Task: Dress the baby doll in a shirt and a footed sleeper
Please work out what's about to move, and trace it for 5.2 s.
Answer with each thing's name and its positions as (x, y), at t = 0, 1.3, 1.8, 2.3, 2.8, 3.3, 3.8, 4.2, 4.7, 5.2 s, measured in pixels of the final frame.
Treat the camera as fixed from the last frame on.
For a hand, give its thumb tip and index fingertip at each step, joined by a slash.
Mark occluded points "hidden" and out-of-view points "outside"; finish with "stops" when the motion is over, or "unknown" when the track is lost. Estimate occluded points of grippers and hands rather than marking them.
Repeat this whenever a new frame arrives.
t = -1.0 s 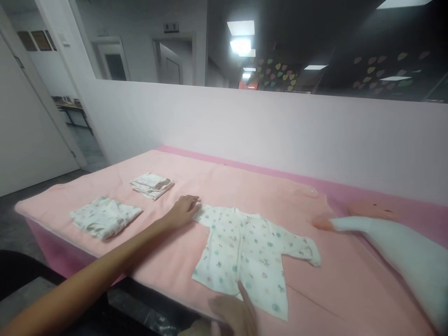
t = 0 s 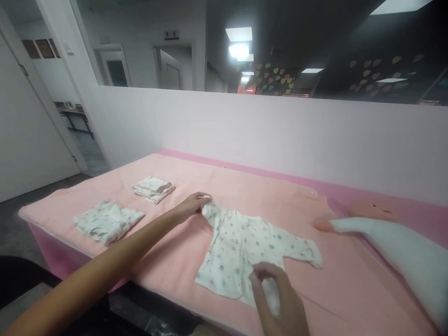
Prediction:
white baby shirt with green print: (245, 255) (255, 260) (256, 264) (255, 264) (259, 259) (254, 262) stops
left hand: (215, 199)/(212, 198) (245, 239)/(250, 218) (245, 239)/(250, 221) (272, 243)/(273, 223) (253, 221)/(257, 217) (251, 220)/(246, 217) (245, 221)/(246, 216) (247, 218)/(245, 218) (252, 223)/(246, 219) (244, 221)/(246, 219)
right hand: (256, 272)/(256, 264) (264, 231)/(268, 225) (266, 232)/(269, 227) (302, 235)/(315, 245) (299, 214)/(304, 235) (274, 216)/(269, 220) (263, 228)/(262, 232) (259, 234)/(253, 231) stops

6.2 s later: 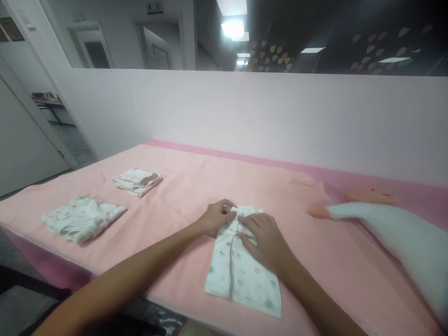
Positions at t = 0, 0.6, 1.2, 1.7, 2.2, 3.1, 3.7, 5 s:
left hand: (238, 213)/(236, 210) (233, 218)/(237, 210) (235, 213)/(233, 211) (238, 212)/(234, 210) (243, 210)/(249, 201) (252, 233)/(255, 216) (234, 206)/(233, 207) (236, 216)/(236, 208)
right hand: (244, 233)/(239, 223) (245, 233)/(237, 220) (245, 235)/(234, 221) (241, 242)/(232, 223) (244, 229)/(251, 202) (271, 210)/(269, 208) (268, 212)/(271, 203) (245, 232)/(238, 223)

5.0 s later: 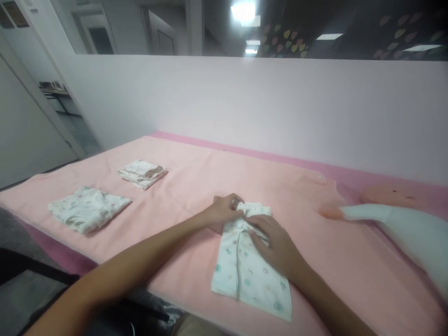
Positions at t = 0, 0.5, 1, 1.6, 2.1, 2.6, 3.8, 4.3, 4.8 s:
white baby shirt with green print: (251, 259) (250, 257) (251, 256) (234, 249) (234, 249) (229, 247) (235, 215) (235, 216) (207, 239)
left hand: (243, 213)/(243, 204) (245, 212)/(239, 207) (248, 224)/(258, 211) (236, 229)/(249, 210) (237, 202)/(234, 202) (242, 215)/(250, 216) (234, 211)/(230, 213) (234, 209)/(224, 209) (213, 233)/(209, 202)
right hand: (253, 231)/(246, 221) (252, 233)/(244, 220) (262, 224)/(279, 237) (236, 213)/(242, 219) (236, 219)/(236, 221) (252, 289)/(218, 258) (240, 201)/(244, 206) (236, 208)/(241, 211) (203, 234)/(214, 220)

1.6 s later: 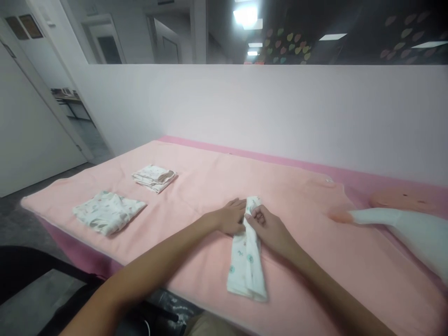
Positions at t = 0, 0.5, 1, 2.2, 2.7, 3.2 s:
white baby shirt with green print: (247, 250) (247, 250) (243, 248) (247, 218) (247, 219) (225, 241)
left hand: (247, 232)/(259, 212) (248, 206)/(244, 205) (255, 218)/(261, 218) (246, 214)/(241, 216) (246, 212)/(236, 211) (232, 235)/(225, 206)
right hand: (248, 216)/(254, 222) (248, 222)/(248, 224) (267, 289)/(234, 258) (251, 204)/(254, 208) (247, 211)/(251, 214) (223, 236)/(230, 222)

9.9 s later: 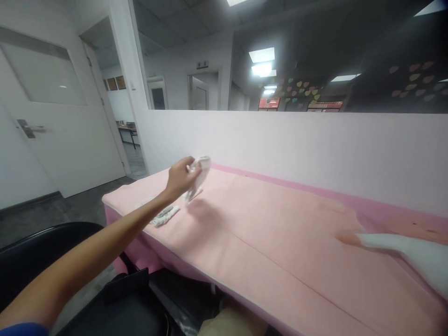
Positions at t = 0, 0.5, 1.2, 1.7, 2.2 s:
white baby shirt with pink print: (199, 176) (286, 321) (273, 252) (268, 219) (268, 222)
left hand: (198, 165)/(195, 169) outside/(285, 311) (261, 204)/(254, 209) (261, 191)/(256, 192) (257, 198)/(256, 195)

